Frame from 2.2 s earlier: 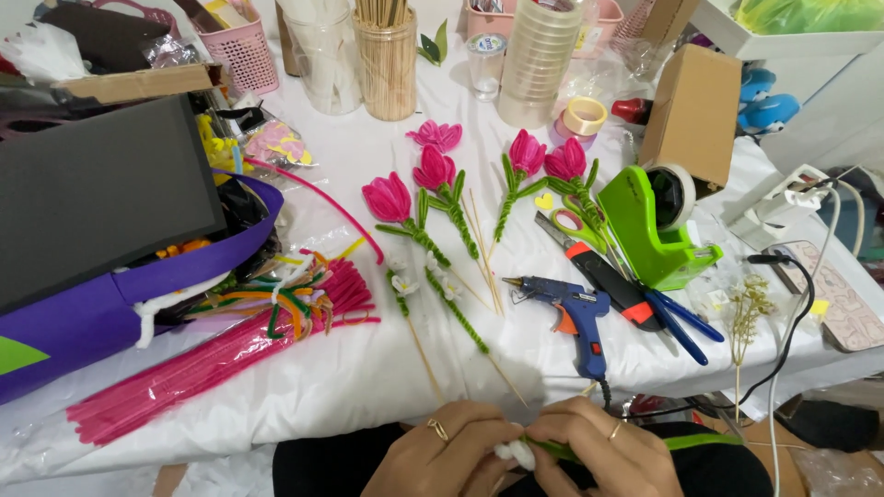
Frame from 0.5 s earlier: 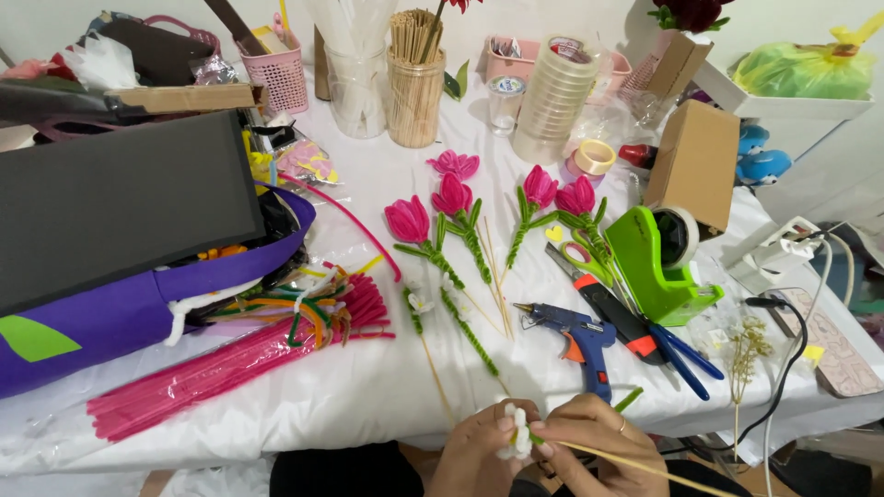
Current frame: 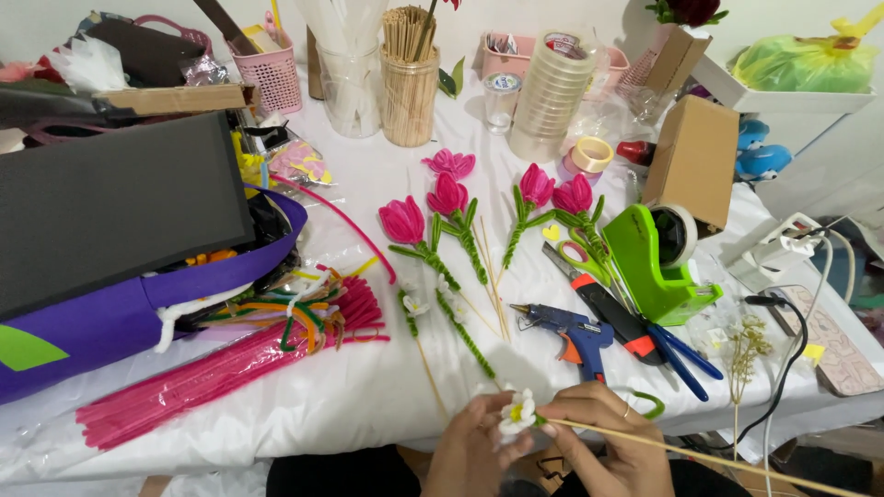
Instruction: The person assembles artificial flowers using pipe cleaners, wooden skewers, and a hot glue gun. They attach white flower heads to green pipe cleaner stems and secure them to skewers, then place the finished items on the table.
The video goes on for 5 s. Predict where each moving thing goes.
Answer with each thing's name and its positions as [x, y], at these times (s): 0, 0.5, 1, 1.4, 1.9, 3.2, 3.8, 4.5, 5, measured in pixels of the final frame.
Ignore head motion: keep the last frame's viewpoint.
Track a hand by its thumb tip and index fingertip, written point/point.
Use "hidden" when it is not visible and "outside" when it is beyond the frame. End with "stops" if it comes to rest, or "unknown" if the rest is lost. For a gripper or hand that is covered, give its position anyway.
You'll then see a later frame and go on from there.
white pipe cleaner flower on a skewer with green stem: [608, 432] [609, 398] [605, 405] [602, 399] [619, 442] [623, 407] [620, 409] [612, 401] [628, 385]
left hand: [482, 402]/[508, 401] [520, 430]/[526, 415] [537, 423]/[532, 421] [544, 435]/[540, 437] [561, 488]/[570, 491] [567, 422]/[556, 429] [564, 449]/[564, 454] [555, 419]/[540, 417] [563, 395]/[560, 385]
right hand: [548, 425]/[537, 410] [543, 415]/[537, 410] [551, 431]/[533, 425] [572, 445]/[551, 419] [578, 487]/[569, 494] [586, 434]/[564, 422] [582, 447]/[569, 445] [566, 416]/[554, 413] [589, 396]/[583, 388]

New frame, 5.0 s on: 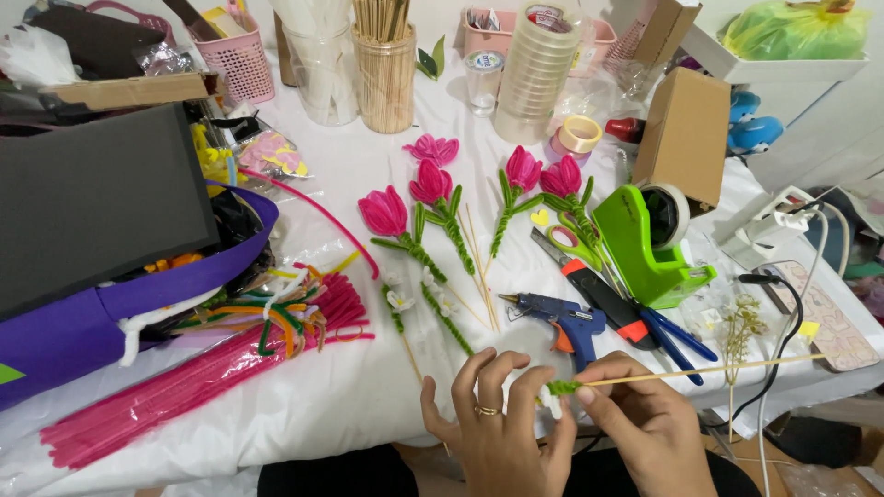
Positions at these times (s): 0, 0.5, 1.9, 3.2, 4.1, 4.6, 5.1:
white pipe cleaner flower on a skewer with green stem: [622, 381] [623, 392] [566, 379] [599, 399] [589, 388] [571, 389] [575, 388]
left hand: [554, 396]/[550, 386] [547, 395]/[558, 402] [552, 437]/[524, 428] [548, 428]/[543, 438] [541, 414]/[538, 428] [554, 420]/[536, 418] [538, 406]/[525, 435]
right hand: [582, 393]/[575, 384] [584, 405]/[579, 401] [534, 419]/[559, 434] [560, 423]/[550, 423] [563, 416]/[535, 405] [550, 418]/[546, 417] [559, 417]/[534, 406]

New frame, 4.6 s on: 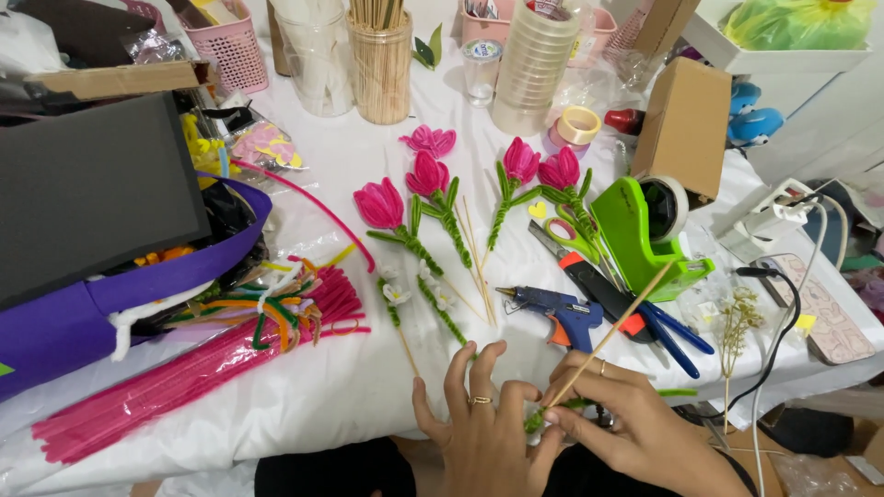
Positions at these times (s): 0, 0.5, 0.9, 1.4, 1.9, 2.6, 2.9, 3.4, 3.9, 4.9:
white pipe cleaner flower on a skewer with green stem: [569, 384] [573, 383] [571, 386] [557, 379] [546, 376] [558, 381] [553, 386] [548, 374] [555, 380] [555, 382]
left hand: [551, 415]/[534, 412] [535, 401]/[522, 430] [530, 405]/[526, 430] [521, 408]/[529, 426] [539, 410]/[516, 418] [530, 410]/[534, 425] [541, 421]/[546, 435] [532, 401]/[513, 427] [525, 406]/[527, 423] [527, 406]/[526, 420]
right hand: [548, 413]/[544, 412] [556, 412]/[531, 400] [552, 408]/[536, 408] [542, 408]/[525, 403] [533, 395]/[546, 408] [551, 405]/[535, 403] [545, 409]/[553, 420] [543, 398]/[528, 398] [551, 404]/[534, 398] [549, 406]/[536, 404]

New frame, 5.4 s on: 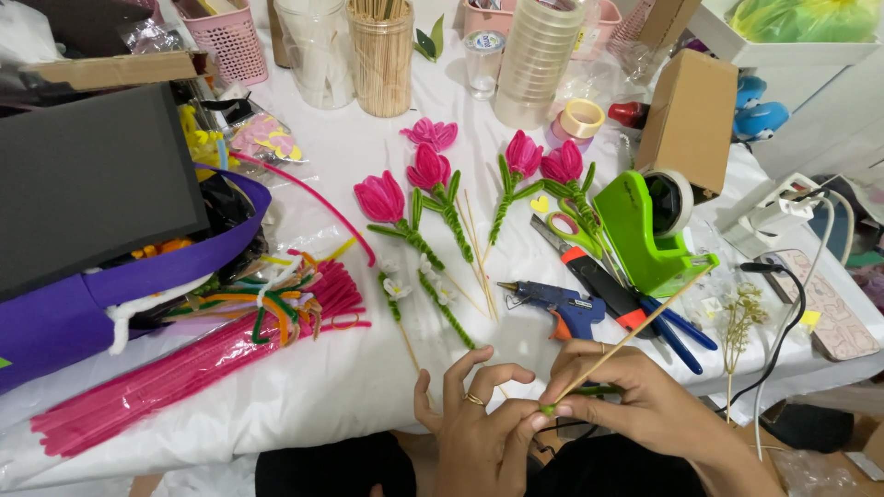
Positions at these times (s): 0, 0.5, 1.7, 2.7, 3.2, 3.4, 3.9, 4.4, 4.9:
white pipe cleaner flower on a skewer with green stem: [566, 391] [556, 388] [567, 398] [556, 394] [563, 399] [567, 390] [547, 398] [551, 411] [556, 400]
left hand: [538, 408]/[548, 425] [560, 428]/[538, 401] [552, 413]/[547, 430] [535, 407]/[532, 426] [553, 417]/[553, 415] [555, 424]/[536, 396] [526, 407]/[519, 427] [536, 412]/[528, 438] [559, 436]/[533, 395]
right hand: [556, 408]/[544, 411] [543, 402]/[551, 406] [555, 412]/[558, 419] [555, 411]/[538, 408] [558, 410]/[555, 417] [556, 405]/[568, 413] [538, 414]/[529, 410] [549, 416]/[534, 418] [541, 411]/[553, 419]

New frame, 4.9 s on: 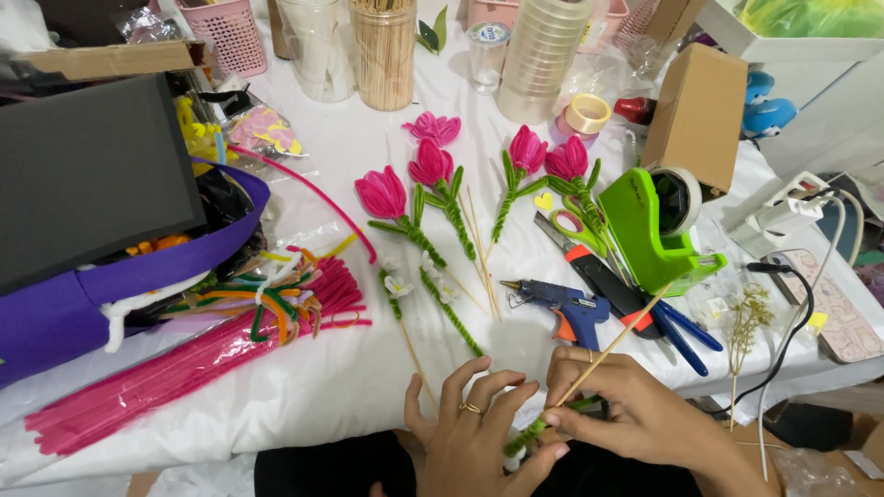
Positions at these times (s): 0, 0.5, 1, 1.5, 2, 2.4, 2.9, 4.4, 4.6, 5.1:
white pipe cleaner flower on a skewer with green stem: [559, 403] [546, 408] [560, 425] [557, 410] [539, 418] [556, 449] [553, 429] [542, 414] [533, 412] [539, 421]
left hand: [562, 439]/[535, 396] [535, 418]/[521, 436] [554, 437]/[543, 450] [577, 459]/[527, 447] [548, 448]/[518, 455] [563, 480]/[534, 475] [564, 461]/[527, 451] [557, 441]/[524, 432] [537, 420]/[518, 440] [543, 432]/[532, 442]
right hand: [544, 414]/[556, 422] [543, 419]/[546, 429] [558, 439]/[542, 434] [539, 419]/[558, 429] [542, 435]/[528, 418] [556, 452]/[552, 452] [543, 429]/[560, 439] [534, 419]/[542, 428] [530, 417]/[535, 425] [545, 424]/[521, 417]

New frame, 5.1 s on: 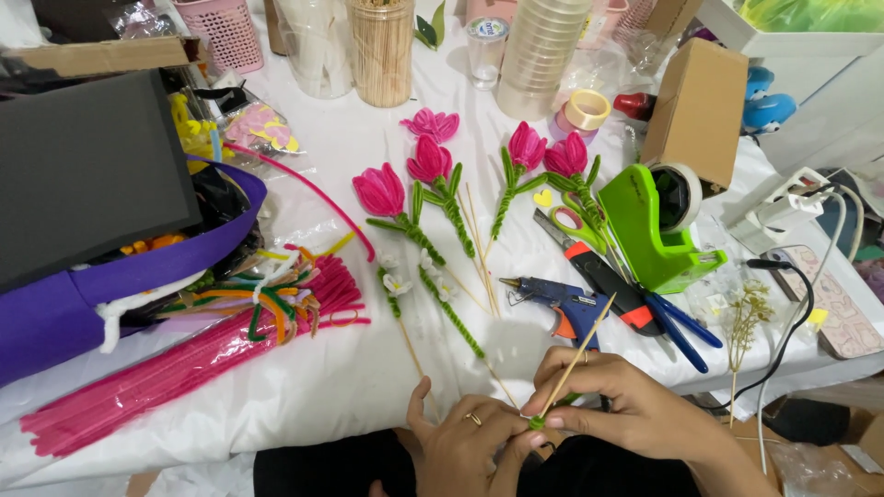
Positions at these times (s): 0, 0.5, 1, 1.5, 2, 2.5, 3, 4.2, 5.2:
white pipe cleaner flower on a skewer with green stem: [539, 418] [541, 419] [530, 415] [537, 432] [535, 431] [530, 419] [544, 439] [537, 424] [547, 448]
left hand: [543, 430]/[532, 439] [559, 445]/[537, 432] [538, 427]/[514, 446] [547, 445]/[532, 446] [561, 453]/[529, 425] [533, 422]/[522, 439] [544, 445]/[548, 464] [558, 425]/[526, 423] [551, 448]/[567, 472]
right hand: [545, 421]/[520, 415] [543, 414]/[544, 423] [529, 418]/[533, 426] [544, 428]/[523, 430] [543, 422]/[537, 425] [533, 418]/[533, 423] [556, 432]/[528, 438] [538, 411]/[548, 419] [552, 432]/[542, 441]

